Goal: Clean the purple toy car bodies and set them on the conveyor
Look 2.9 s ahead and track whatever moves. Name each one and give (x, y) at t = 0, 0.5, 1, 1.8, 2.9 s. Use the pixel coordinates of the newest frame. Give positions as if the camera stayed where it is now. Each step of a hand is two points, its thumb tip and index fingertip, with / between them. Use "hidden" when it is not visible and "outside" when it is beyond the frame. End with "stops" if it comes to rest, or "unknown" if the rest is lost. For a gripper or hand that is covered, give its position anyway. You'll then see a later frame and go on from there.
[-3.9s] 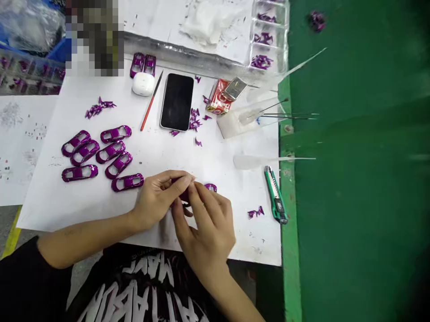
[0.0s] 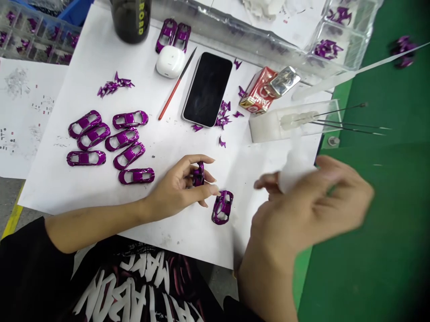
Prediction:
purple toy car body: (198, 175) (193, 174) (196, 174) (195, 179) (207, 189)
white squeeze bottle with long nozzle: (297, 170) (254, 155) stops
small purple plastic part: hidden hidden hidden (214, 134) (214, 184)
left hand: (220, 191)/(213, 164) (209, 188)/(209, 164) (209, 191)/(210, 164) (223, 188)/(209, 161) (217, 198)/(219, 173)

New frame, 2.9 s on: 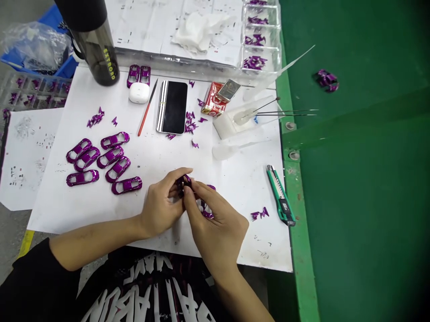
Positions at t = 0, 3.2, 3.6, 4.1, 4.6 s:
purple toy car body: (183, 185) (182, 193) (191, 189) (202, 212) (375, 207)
left hand: (194, 192)/(192, 171) (192, 198)/(195, 187) (194, 200)/(196, 175) (203, 220)/(206, 186) (209, 203)/(208, 186)

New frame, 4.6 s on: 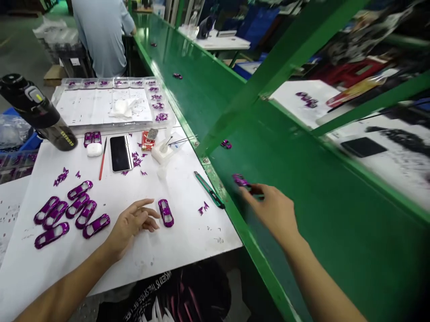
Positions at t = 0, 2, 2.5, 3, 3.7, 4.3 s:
purple toy car body: (226, 144) (155, 206) (159, 208) (163, 205) (163, 220) (160, 213)
white squeeze bottle with long nozzle: (165, 174) (184, 214) (189, 217) (180, 194) (173, 174) (173, 174)
small purple plastic part: hidden hidden hidden hidden (196, 212) (148, 197)
left hand: (149, 210)/(154, 200) (141, 199)/(138, 185) (141, 199)/(139, 186) (141, 199)/(139, 187) (148, 208)/(145, 198) (131, 193)/(139, 194)
right hand: (236, 188)/(247, 192) (151, 197)/(167, 211) (157, 208)/(162, 219) unknown

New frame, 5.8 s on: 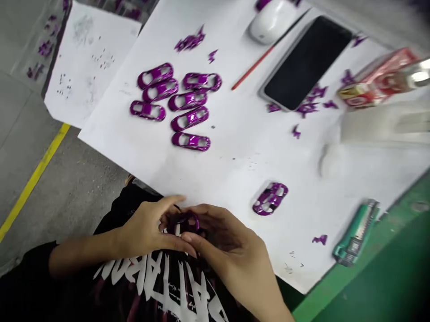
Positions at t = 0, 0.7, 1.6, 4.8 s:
purple toy car body: (183, 222) (190, 217) (192, 224) (279, 158)
left hand: (197, 254)/(194, 205) (196, 241)/(192, 229) (191, 228)/(197, 215) (323, 183)/(302, 150)
right hand: (185, 228)/(191, 210) (186, 216)/(200, 208) (185, 221)/(191, 219) unknown

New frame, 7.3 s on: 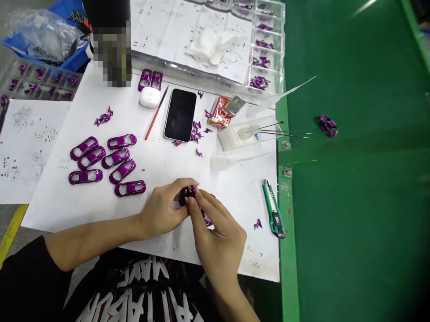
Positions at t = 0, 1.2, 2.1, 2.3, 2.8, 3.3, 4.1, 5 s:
purple toy car body: (187, 194) (187, 193) (186, 196) (188, 202) (193, 203) (289, 263) hidden hidden
purple toy car body: (328, 125) (328, 125) (328, 125) (328, 125) (328, 125) (328, 125) (393, 176) hidden
stained paper sheet with crumpled tissue: (191, 38) (191, 38) (191, 38) (191, 38) (191, 38) (191, 38) (191, 38) (204, 19)
left hand: (194, 202)/(198, 182) (175, 199)/(185, 198) (181, 199)/(187, 195) (189, 202)/(196, 195) (205, 210)/(203, 191) (217, 263)/(233, 251) (242, 53)/(236, 50) (217, 39)/(209, 30)
right hand: (192, 201)/(189, 191) (346, 198)/(346, 183) outside/(405, 141) (364, 102)/(367, 107) (326, 165)/(286, 160) (294, 280)/(292, 268) (353, 168)/(361, 164) unknown

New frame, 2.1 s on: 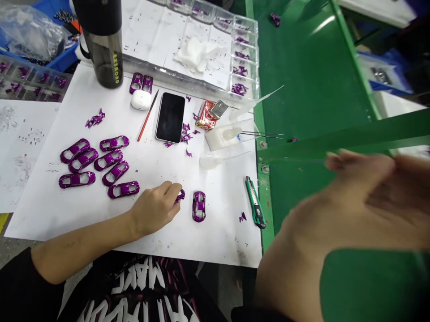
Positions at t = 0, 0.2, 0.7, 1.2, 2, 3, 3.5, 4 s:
purple toy car body: (179, 195) (181, 200) (186, 200) (271, 250) hidden hidden hidden hidden
purple toy car body: (293, 140) (293, 140) (293, 140) (293, 140) (331, 167) hidden hidden (317, 189)
stained paper sheet with crumpled tissue: (176, 43) (176, 43) (176, 43) (176, 43) (176, 43) (193, 27) hidden outside
left hand: (174, 198)/(180, 194) (182, 200)/(188, 193) (197, 206)/(195, 189) (209, 256)/(223, 243) (225, 63)/(219, 60) (203, 49)/(195, 40) unknown
right hand: (368, 147)/(350, 140) (320, 109)/(323, 113) (295, 161)/(264, 158) (275, 265)/(273, 255) (316, 164)/(322, 161) unknown

